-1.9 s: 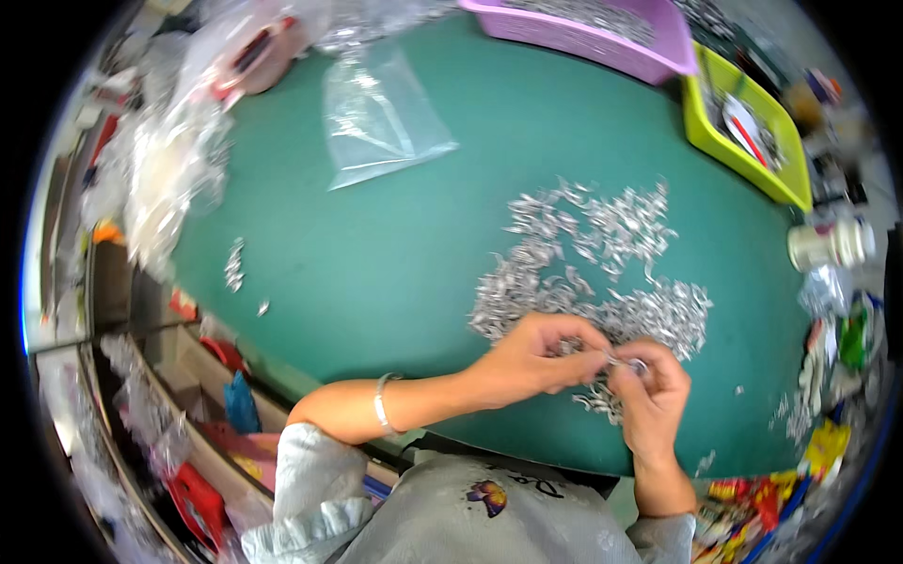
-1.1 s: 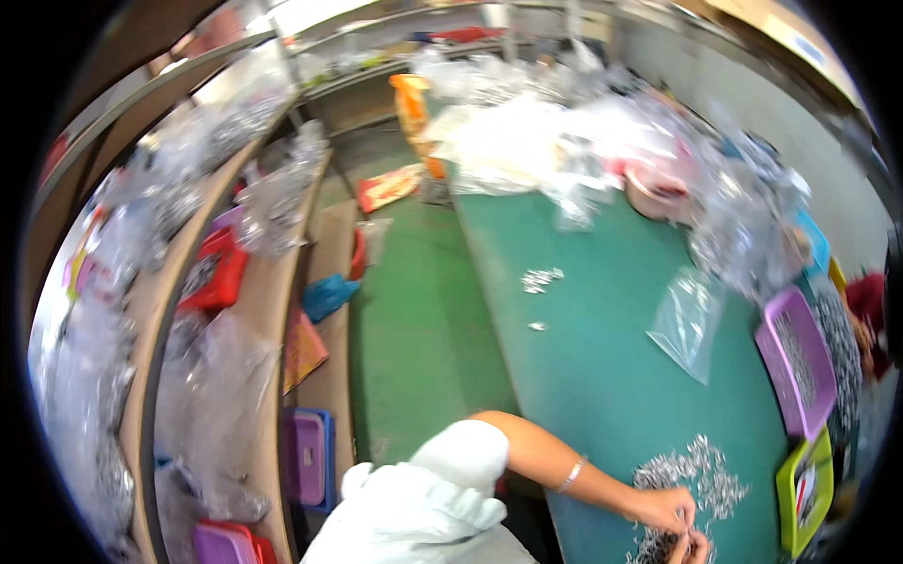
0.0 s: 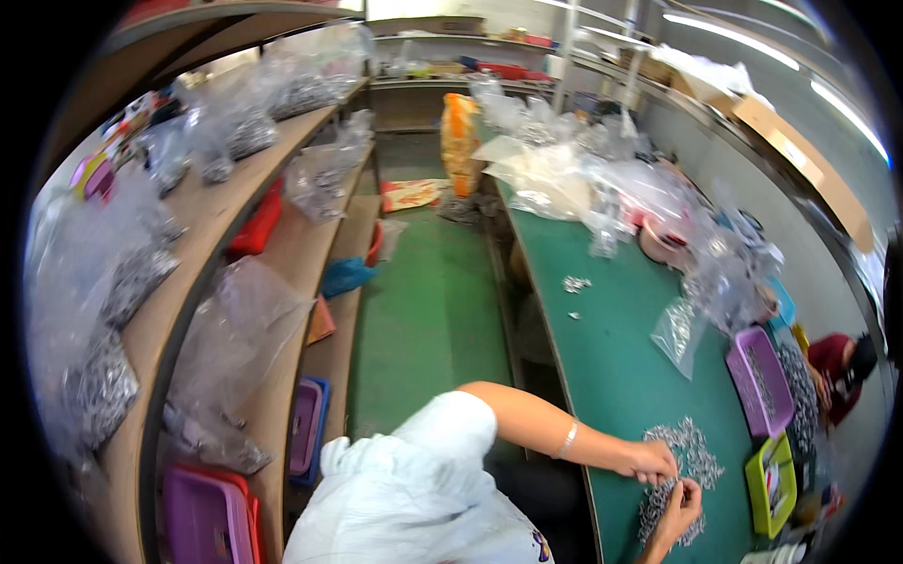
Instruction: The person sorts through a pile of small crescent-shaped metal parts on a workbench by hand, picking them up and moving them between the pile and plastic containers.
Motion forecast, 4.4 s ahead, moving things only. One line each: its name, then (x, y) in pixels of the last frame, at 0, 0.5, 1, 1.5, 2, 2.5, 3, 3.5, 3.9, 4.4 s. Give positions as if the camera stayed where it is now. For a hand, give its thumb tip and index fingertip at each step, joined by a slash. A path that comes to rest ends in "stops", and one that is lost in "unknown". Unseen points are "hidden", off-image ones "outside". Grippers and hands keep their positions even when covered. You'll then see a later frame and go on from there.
small bunch of silver crescent metal parts: hidden (615, 336) (556, 271) (559, 268) (562, 264) hidden hidden hidden hidden hidden
left hand: (673, 475)/(669, 482) (614, 319)/(628, 317) (552, 248)/(566, 258) (578, 241)/(583, 255) (566, 240)/(575, 249) (583, 249)/(588, 257) (598, 266)/(594, 275) (679, 492)/(693, 481) stops
right hand: (678, 486)/(679, 484) (676, 502)/(677, 500) (664, 509)/(669, 503) (664, 511)/(667, 503) (660, 511)/(663, 502) (661, 514)/(663, 506) (667, 509)/(666, 503) (687, 493)/(689, 487) (676, 499)/(683, 494) (680, 501)/(683, 496)

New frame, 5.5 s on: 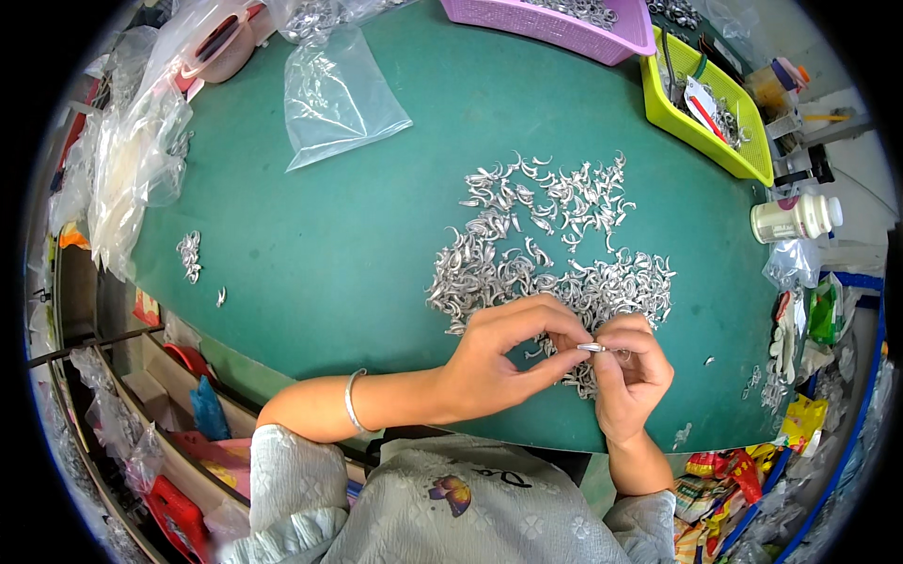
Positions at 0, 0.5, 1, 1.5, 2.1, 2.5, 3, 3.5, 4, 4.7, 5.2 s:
silver crescent metal part: (590, 347) (607, 334) hidden hidden (711, 372) (715, 374) stops
silver crescent metal part: hidden hidden hidden hidden hidden hidden (645, 368) (636, 422) (651, 451) (650, 466) (609, 413)
left hand: (576, 359)/(584, 339) (540, 336)/(557, 333) (529, 363)/(548, 337) (561, 401)/(570, 359) (580, 411)/(622, 376) (586, 369)/(625, 336) (585, 352)/(622, 322) (626, 428)/(639, 414) (634, 458)/(651, 449) (629, 471)/(647, 461) (609, 415)/(613, 410)
right hand: (588, 355)/(599, 338) (637, 339)/(621, 296) (595, 393)/(581, 360) (588, 395)/(593, 385) (718, 371)/(717, 373) (705, 366)/(713, 362) (647, 380)/(656, 370) (634, 421)/(647, 412) (649, 446)/(646, 438) (654, 469)/(651, 457) (695, 387)/(700, 378)

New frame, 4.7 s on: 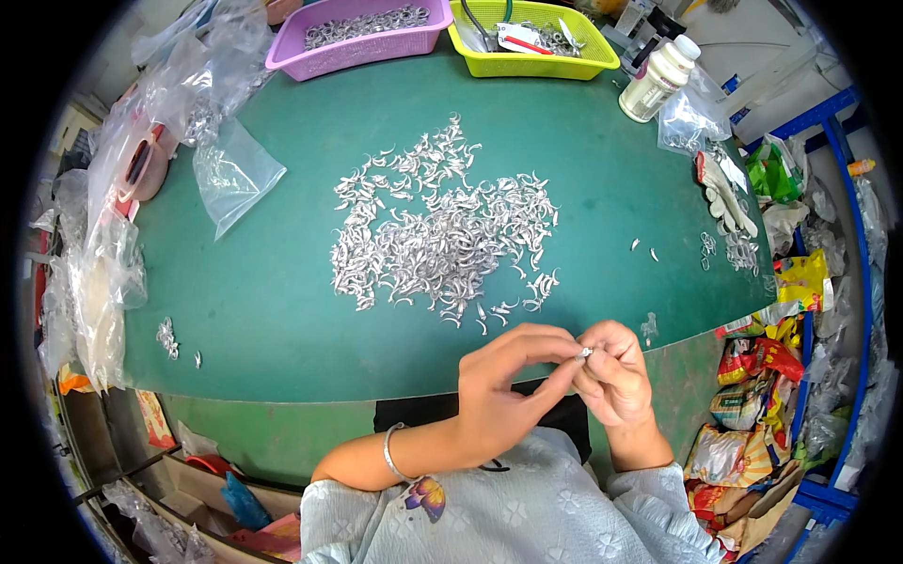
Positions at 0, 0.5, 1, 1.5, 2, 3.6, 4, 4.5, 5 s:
silver crescent metal part: (655, 255) (655, 255) (606, 285) hidden hidden hidden hidden hidden hidden
silver crescent metal part: (586, 352) (535, 326) hidden hidden hidden hidden hidden hidden hidden
handful of silver crescent metal parts: hidden hidden hidden hidden hidden (504, 334) (489, 365) (502, 378) (516, 391)
left hand: (567, 367)/(573, 345) (536, 329)/(538, 322) (573, 296)/(575, 291) (635, 262)/(632, 263) (671, 194)/(669, 189) (516, 336)/(526, 294) (526, 353)/(540, 326) (530, 352)/(548, 340) (536, 357)/(559, 342)
right hand: (594, 354)/(582, 342) (637, 277)/(640, 267) (606, 288)/(609, 285) (661, 278)/(657, 273) (656, 272)/(656, 269) (555, 350)/(560, 308) (543, 356)/(545, 320) (538, 372)/(541, 332) (544, 374)/(543, 335)

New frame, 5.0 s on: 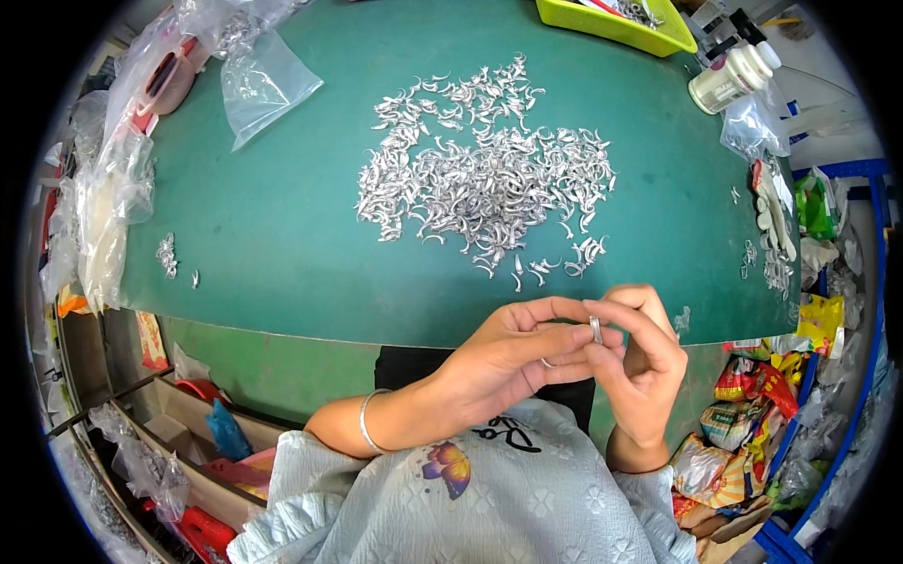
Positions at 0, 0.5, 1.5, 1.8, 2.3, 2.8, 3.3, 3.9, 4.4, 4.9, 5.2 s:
handful of silver crescent metal parts: (546, 362) (544, 333) (544, 339) (541, 337) (538, 336) (544, 329) hidden hidden hidden hidden (544, 321)
left hand: (578, 328)/(601, 317) (539, 278)/(601, 280) (505, 257)/(602, 275) (498, 257)/(601, 270) (494, 257)/(597, 262) (495, 256)/(593, 256) unknown
right hand: (579, 349)/(590, 305) (641, 320)/(648, 291) (574, 356)/(581, 330) (559, 368)/(564, 346) (554, 365)/(552, 351) (557, 373)/(558, 354) (541, 360)/(547, 344) (554, 369)/(551, 349) (552, 378)/(547, 355) (547, 376)/(547, 348) (553, 366)/(552, 341)

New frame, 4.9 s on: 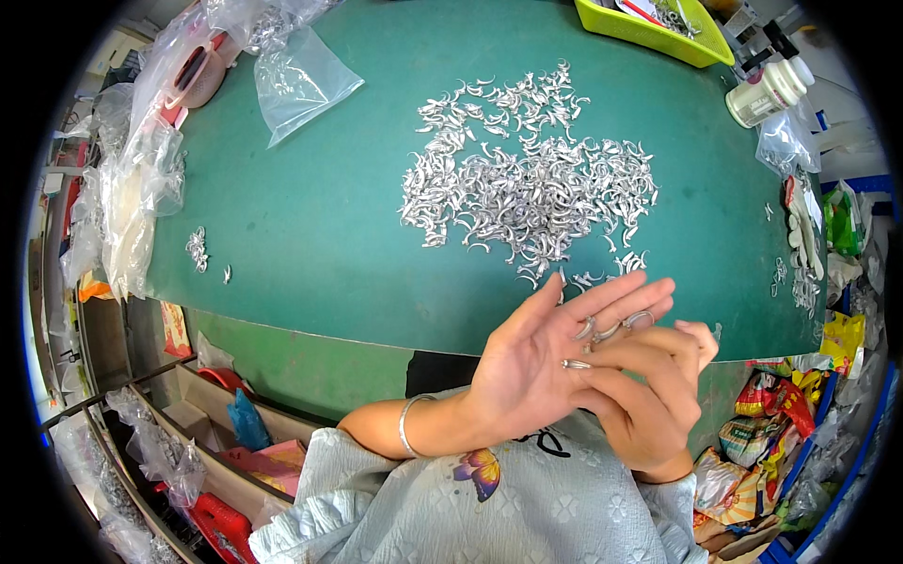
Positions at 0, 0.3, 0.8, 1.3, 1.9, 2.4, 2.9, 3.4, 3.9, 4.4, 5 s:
handful of silver crescent metal parts: hidden (589, 337) (588, 328) (560, 333) (567, 332) (539, 314) (510, 315) (518, 316) (526, 318) (550, 300) (559, 282)
right hand: (587, 390)/(590, 363) (593, 380)/(595, 356) (574, 378)/(581, 357) (617, 355)/(627, 345) (609, 356)/(622, 341) (613, 292)/(624, 266) (583, 268)/(589, 231) (576, 265)/(581, 231) (649, 240)/(648, 227) (613, 276)/(587, 252) (598, 290)/(601, 267)

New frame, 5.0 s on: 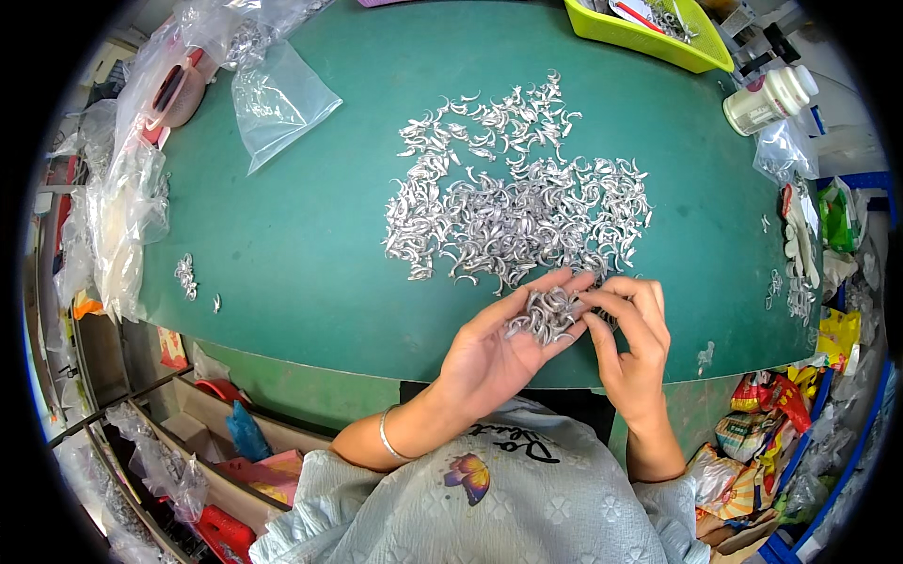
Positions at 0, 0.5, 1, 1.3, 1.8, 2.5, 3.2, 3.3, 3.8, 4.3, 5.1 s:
handful of silver crescent metal parts: (547, 314) (542, 321) (549, 330) (548, 325) (550, 328) (546, 328) (544, 326) (543, 325) (540, 329) (536, 330) (531, 332)
left hand: (522, 284)/(568, 269) (521, 289)/(569, 280) (526, 299)/(578, 282) (526, 302)/(574, 273) (509, 289)/(574, 281) (497, 277)/(575, 278) (491, 274)/(571, 271) (489, 272)/(572, 270) (482, 273)/(576, 267) unknown
right hand: (587, 320)/(590, 299) (594, 315)/(602, 295) (602, 320)/(610, 308) (601, 313)/(607, 291) (591, 302)/(586, 278) (600, 298)/(596, 281) (594, 308)/(597, 282) (587, 318)/(596, 287) (588, 328)/(595, 319) (579, 332)/(596, 314) (546, 360)/(550, 320)

